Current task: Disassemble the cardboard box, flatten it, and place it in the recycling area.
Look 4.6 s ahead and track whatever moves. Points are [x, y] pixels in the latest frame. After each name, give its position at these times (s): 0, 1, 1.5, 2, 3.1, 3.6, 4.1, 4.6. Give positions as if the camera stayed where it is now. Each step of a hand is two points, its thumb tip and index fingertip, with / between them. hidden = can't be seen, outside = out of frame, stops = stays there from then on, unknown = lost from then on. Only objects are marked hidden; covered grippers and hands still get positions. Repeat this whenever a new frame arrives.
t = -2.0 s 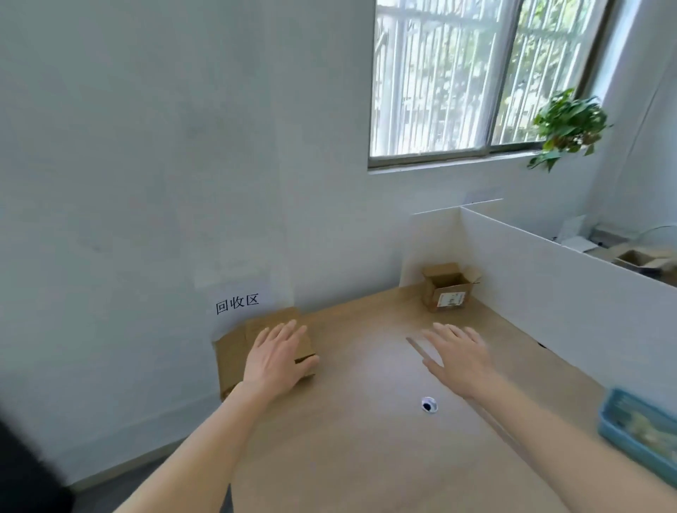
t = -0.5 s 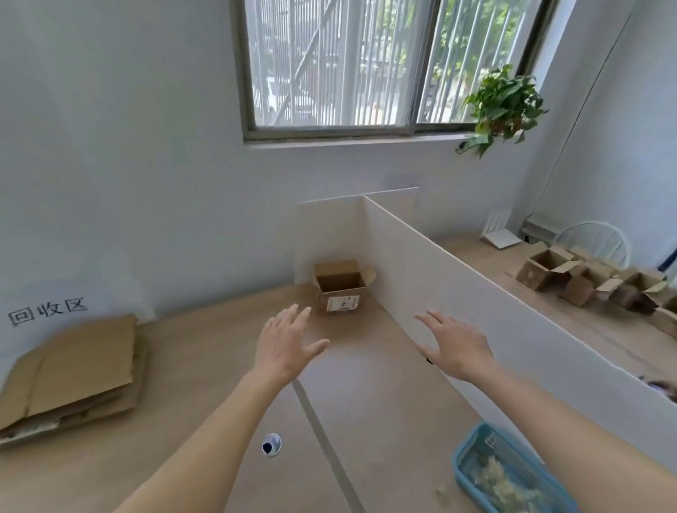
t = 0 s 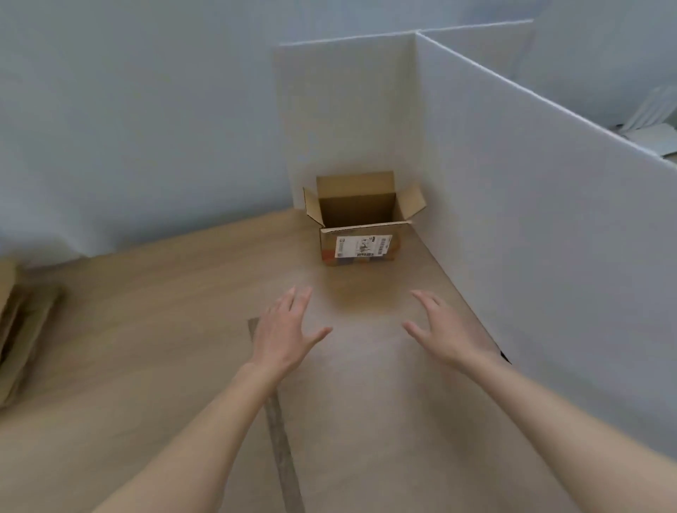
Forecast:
small brown cardboard box: [361, 220] [358, 272] outside outside outside outside outside outside
left hand: [332, 324]/[308, 285] [344, 321]/[297, 266] outside/[178, 469] outside outside outside outside outside
right hand: [405, 320]/[413, 288] [390, 308]/[398, 273] outside/[395, 415] outside outside outside outside outside

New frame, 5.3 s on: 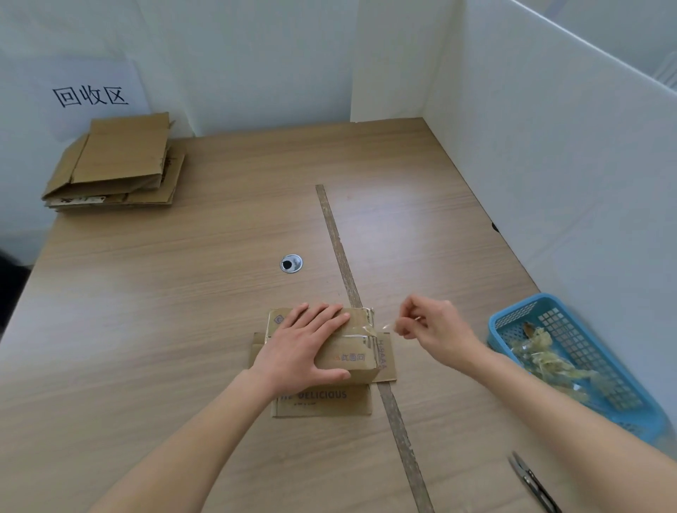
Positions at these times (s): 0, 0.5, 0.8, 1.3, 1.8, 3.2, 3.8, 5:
small brown cardboard box: [323, 354] [322, 356] [324, 360] [325, 361] [324, 362] [338, 345] [341, 344] [335, 344]
clear packing tape strip: [377, 331] [365, 339] [363, 347] [372, 332] [360, 341] [360, 341] [369, 338] [362, 337]
left hand: [350, 370]/[346, 309] [353, 373]/[348, 312] [351, 380]/[351, 320] [351, 380]/[351, 320] [348, 375]/[350, 322] [366, 346]/[350, 327] [366, 344]/[351, 326] [374, 358]/[352, 325]
right hand: [398, 322]/[404, 324] [371, 345]/[373, 328] [397, 300]/[396, 302] [377, 323]/[372, 318] [412, 288]/[411, 283] [383, 357]/[383, 331] [383, 346]/[381, 341] [377, 340]/[376, 342]

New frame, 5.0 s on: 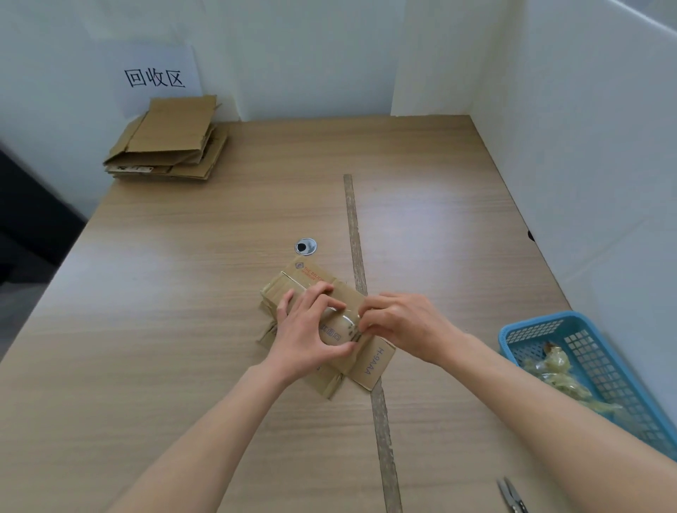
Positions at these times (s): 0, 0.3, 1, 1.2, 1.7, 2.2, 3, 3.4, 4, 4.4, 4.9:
small brown cardboard box: [323, 324] [321, 325] [319, 338] [326, 347] [337, 363] [335, 362] [318, 371] [313, 362] [313, 365] stops
clear packing tape strip: [349, 320] [340, 316] [330, 329] [336, 340] [327, 302] [337, 287] [343, 305] [354, 308] [353, 313] [377, 320] [367, 309]
left hand: [358, 344]/[343, 309] [353, 356]/[346, 293] [351, 340]/[310, 283] [355, 366]/[307, 285] [355, 388]/[316, 288] [352, 389]/[317, 293] [355, 370]/[325, 302] [326, 372]/[331, 300] [324, 376]/[333, 305] [323, 378]/[337, 308] [324, 384]/[341, 313]
right hand: [365, 327]/[365, 329] [357, 319]/[356, 320] [354, 327]/[354, 329] [350, 345]/[351, 347] [332, 301]/[328, 304] [355, 284]/[346, 286] [364, 309]/[357, 313] [368, 309]/[351, 307] [366, 322]/[369, 335] [385, 307]/[380, 312] [374, 307]/[363, 307]

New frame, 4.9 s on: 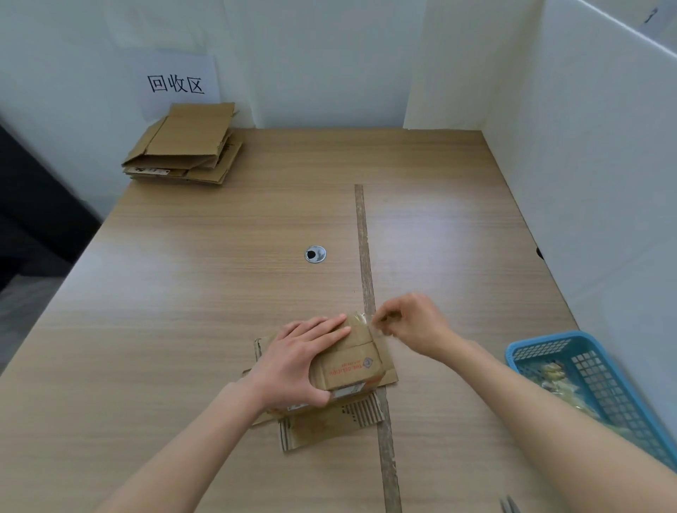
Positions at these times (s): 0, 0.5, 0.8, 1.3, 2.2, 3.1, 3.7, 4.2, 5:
small brown cardboard box: [325, 376] [323, 378] [324, 378] [369, 370] [428, 376] [423, 376] [423, 376] [395, 366] [354, 352]
clear packing tape strip: [376, 320] [372, 330] [399, 304] [453, 324] [532, 402] stops
left hand: [331, 392]/[350, 322] [331, 395]/[351, 323] [331, 395]/[352, 324] [383, 386]/[401, 320] [440, 395]/[460, 330] [440, 396]/[459, 331] [448, 397]/[458, 330] [385, 341]/[367, 305] [343, 305]/[326, 303]
right hand: [382, 318]/[372, 318] [365, 341]/[347, 316] [394, 291]/[383, 284] [454, 323]/[440, 315] [543, 415]/[534, 383] [554, 415]/[545, 392] [561, 400]/[555, 396] [415, 365]/[420, 322] [377, 350]/[382, 300]

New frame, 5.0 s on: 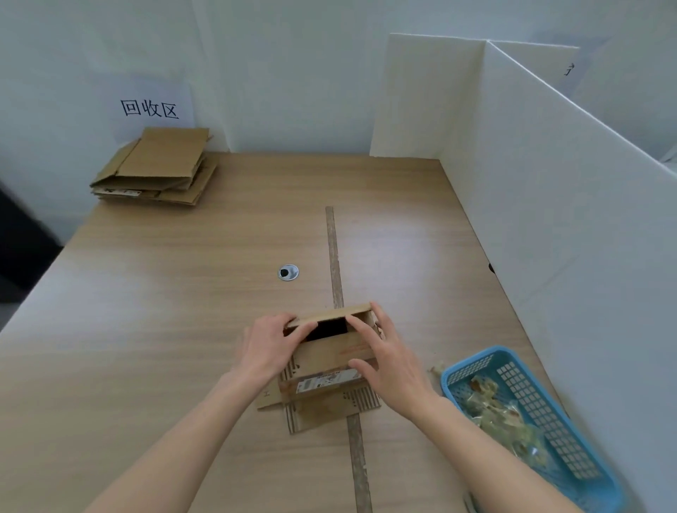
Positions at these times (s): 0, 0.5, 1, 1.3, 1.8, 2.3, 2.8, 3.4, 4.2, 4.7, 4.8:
small brown cardboard box: [325, 362] [322, 351] [331, 355] [328, 329] [308, 330] [303, 374] [302, 374] [302, 373] [245, 347] outside outside
left hand: [314, 318]/[298, 318] [296, 297]/[268, 295] [312, 337]/[278, 282] [267, 300]/[259, 264] [258, 372]/[290, 338] [297, 376]/[283, 370] [306, 376]/[293, 343] [300, 373]/[292, 340] [228, 380]/[178, 323] outside unknown
right hand: [346, 359]/[350, 312] [368, 354]/[366, 352] [340, 350]/[370, 314] [379, 305]/[396, 267] [363, 345]/[375, 336] [328, 374]/[344, 345] [315, 371]/[326, 335] [315, 368]/[325, 333] [283, 362]/[296, 307] outside outside

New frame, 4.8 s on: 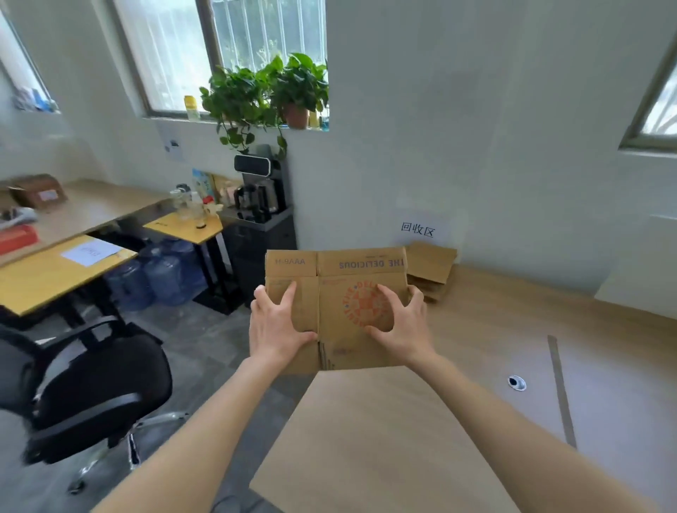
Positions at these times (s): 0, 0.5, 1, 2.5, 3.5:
small brown cardboard box: [336, 309] [239, 260] [270, 217] [413, 258] [412, 269]
left hand: [322, 335]/[290, 280] [226, 283]/[193, 235] [257, 230]/[242, 194] [410, 254]/[402, 245] [412, 269]/[413, 260]
right hand: [366, 327]/[382, 286] [267, 272]/[282, 236] [289, 229]/[304, 206] [422, 257]/[438, 254] [421, 270]/[431, 263]

